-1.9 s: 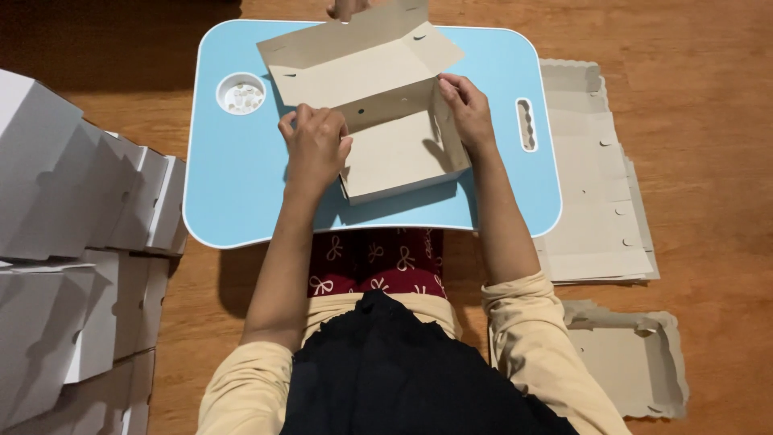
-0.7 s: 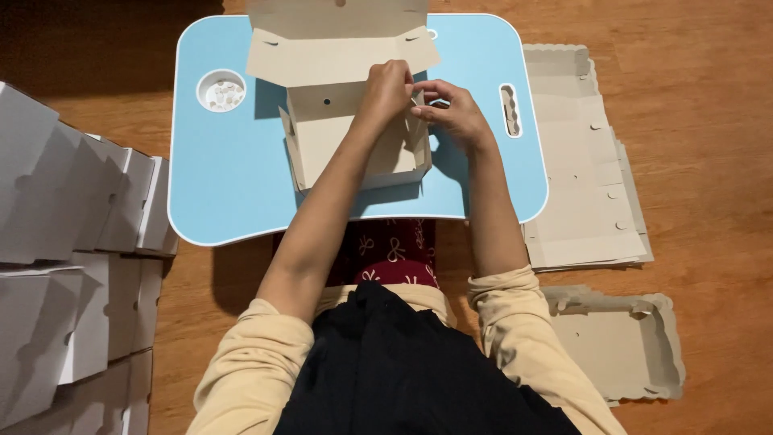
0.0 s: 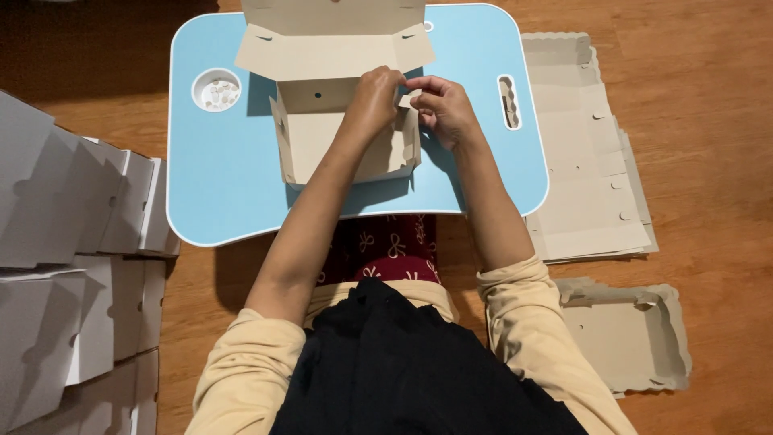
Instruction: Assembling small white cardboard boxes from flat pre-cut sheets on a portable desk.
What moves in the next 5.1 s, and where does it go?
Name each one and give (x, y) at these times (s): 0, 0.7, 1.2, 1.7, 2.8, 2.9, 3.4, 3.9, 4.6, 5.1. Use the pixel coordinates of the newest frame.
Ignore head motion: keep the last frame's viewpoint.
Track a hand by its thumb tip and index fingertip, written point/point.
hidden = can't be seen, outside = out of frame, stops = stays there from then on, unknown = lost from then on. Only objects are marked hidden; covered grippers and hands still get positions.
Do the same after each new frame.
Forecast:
white cardboard box with hinged lid: (343, 97) (342, 89) (342, 86) (342, 83) (348, 84) (349, 84) (351, 81) (348, 85) (357, 85) (353, 94)
left hand: (390, 98)/(406, 86) (382, 94)/(404, 76) (391, 91)/(404, 85) (396, 90)/(402, 77) (409, 95)/(407, 86) (410, 95)/(408, 85) (409, 97)/(411, 83) (349, 88)/(357, 58) (292, 103)/(297, 113) (300, 107)/(307, 116)
right hand: (414, 103)/(407, 87) (408, 94)/(408, 77) (410, 93)/(407, 81) (408, 84)/(415, 72) (409, 86)/(418, 67) (410, 86)/(419, 68) (419, 77)/(418, 64) (412, 83)/(413, 72) (289, 86)/(310, 104) (328, 116)/(321, 101)

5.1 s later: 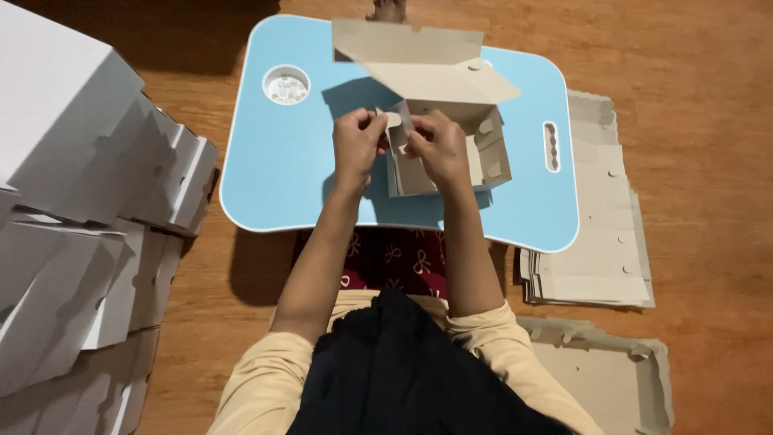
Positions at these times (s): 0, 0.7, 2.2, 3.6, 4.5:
white cardboard box with hinged lid: (437, 117) (444, 123) (449, 121) (439, 129) (428, 130)
left hand: (383, 120)/(387, 128) (395, 127)/(397, 134) (407, 131)/(407, 144) (397, 112)/(381, 131) (366, 126)/(365, 122)
right hand: (410, 133)/(406, 118) (420, 143)/(421, 119) (421, 127)/(415, 117) (389, 151)/(387, 129) (527, 96)/(527, 95)

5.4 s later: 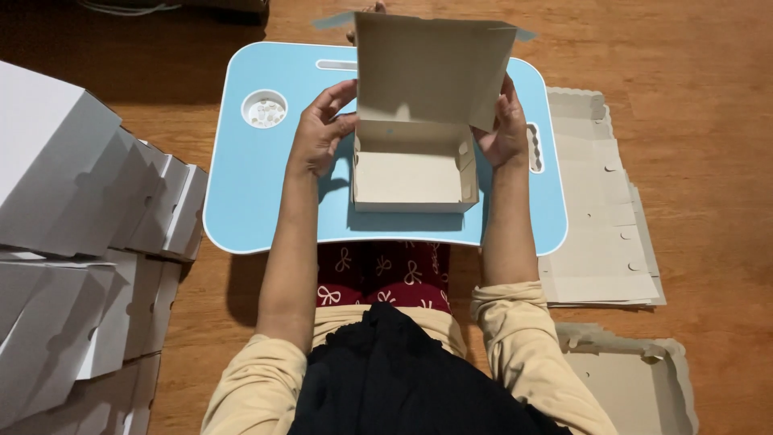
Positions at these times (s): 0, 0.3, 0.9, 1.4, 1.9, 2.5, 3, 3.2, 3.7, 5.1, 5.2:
white cardboard box with hinged lid: (419, 126) (425, 130) (420, 120) (422, 151) (432, 160) (421, 146) (425, 144) (429, 143) (440, 139) (413, 130) (412, 130)
left hand: (360, 117)/(354, 83) (370, 121)/(368, 94) (364, 115)/(364, 63) (471, 185)/(477, 210) (502, 270)/(525, 210) (452, 178)/(468, 163) (463, 178)/(478, 162) (460, 164)/(479, 140) (467, 143)/(482, 124) (466, 141)/(470, 137) (467, 145)/(468, 142)
right hand: (502, 96)/(493, 63) (481, 108)/(490, 56) (443, 127)/(500, 67) (478, 152)/(477, 133) (475, 172)/(496, 144) (466, 186)/(495, 151) (490, 195)/(493, 169) (494, 185)/(491, 173) (499, 176)/(499, 161) (479, 152)/(483, 150) (478, 151)/(483, 153)

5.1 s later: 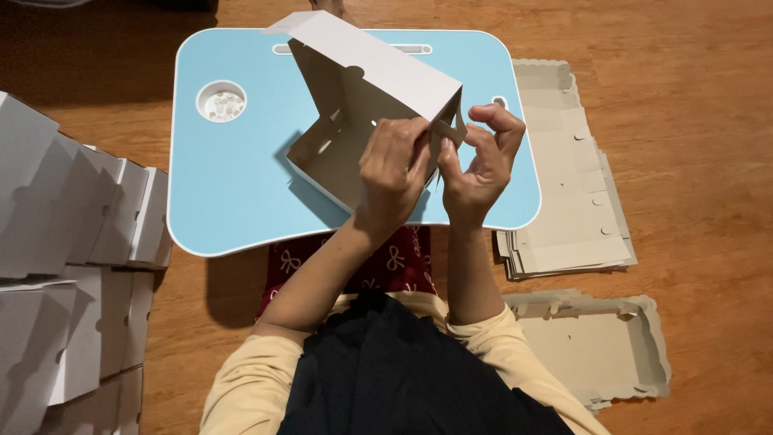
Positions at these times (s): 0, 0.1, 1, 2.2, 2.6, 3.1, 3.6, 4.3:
white cardboard box with hinged lid: (372, 118) (372, 118) (358, 110) (353, 106) (349, 107) (354, 117) (373, 144) (385, 151)
left hand: (428, 125)/(431, 121) (429, 130)/(430, 126) (414, 131)/(417, 131) (399, 124)/(405, 125) (409, 128)/(412, 127) (424, 155)/(433, 117) (340, 152)/(277, 125) (364, 158)/(328, 121)
right hand: (443, 136)/(447, 134) (442, 135)/(448, 136) (425, 129)/(427, 127) (417, 133)/(422, 121) (420, 129)/(424, 128) (432, 119)/(440, 106) (468, 109)/(466, 97) (338, 197)/(355, 158)

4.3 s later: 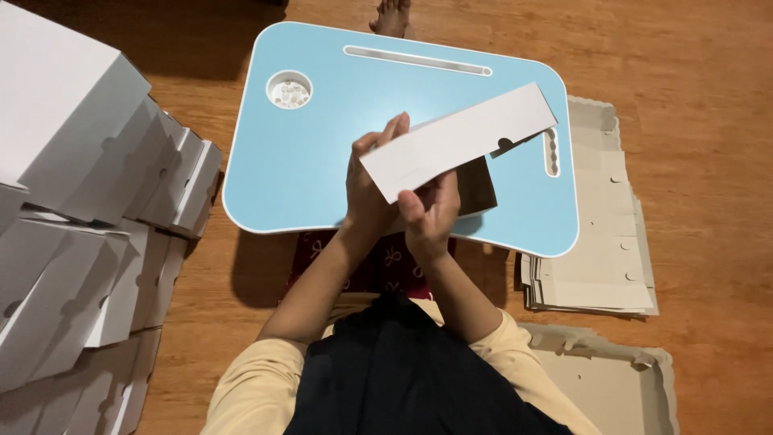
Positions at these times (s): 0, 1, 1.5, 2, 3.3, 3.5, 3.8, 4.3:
white cardboard box with hinged lid: (449, 157) (472, 162) (478, 178) (483, 178) (492, 162) (491, 162) (493, 173) (494, 179)
left hand: (423, 161)/(400, 121) (428, 164)/(416, 173) (408, 165)/(421, 162) (413, 158)/(424, 152) (441, 164)/(438, 133) (441, 166)/(437, 134) (436, 166)/(434, 138) (438, 165)/(433, 154)
right hand: (403, 192)/(420, 159) (459, 165)/(435, 176) (449, 184)/(443, 170) (448, 195)/(448, 188) (441, 177)/(452, 177) (440, 176)/(451, 173) (445, 179)/(445, 170) (442, 166)/(449, 151)

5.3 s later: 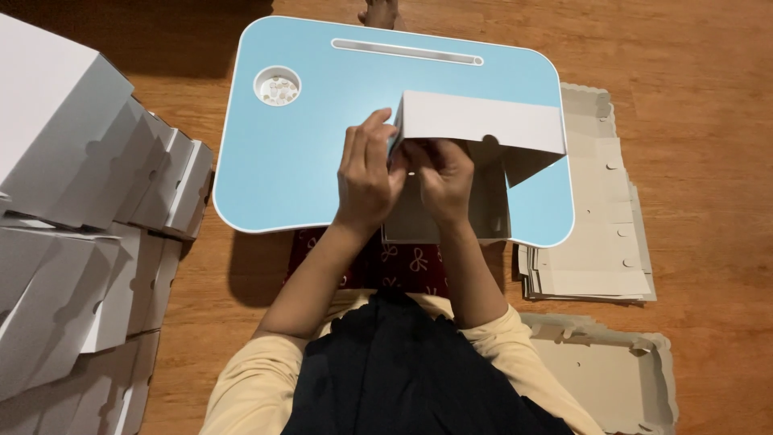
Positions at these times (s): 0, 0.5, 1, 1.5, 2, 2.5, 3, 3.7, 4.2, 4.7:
white cardboard box with hinged lid: (465, 163) (432, 159) (417, 122) (412, 100) (408, 123) (406, 128) (413, 128) (408, 130) (394, 125) (395, 126)
left hand: (399, 137)/(394, 132) (364, 117)/(364, 104) (343, 67)/(343, 83) (347, 86)/(350, 81) (342, 88)/(356, 75) (324, 116)/(348, 78) (367, 135)/(369, 96) (386, 174)/(392, 132) (436, 158)/(464, 136) (454, 157)/(475, 136)
right hand: (410, 141)/(410, 138) (489, 184)/(563, 124) (467, 119)/(467, 106) (465, 87)/(458, 94) (459, 101)/(450, 98) (470, 123)/(462, 80) (479, 149)/(481, 115) (454, 179)/(496, 132) (451, 179)/(475, 158) (453, 177)/(479, 152)

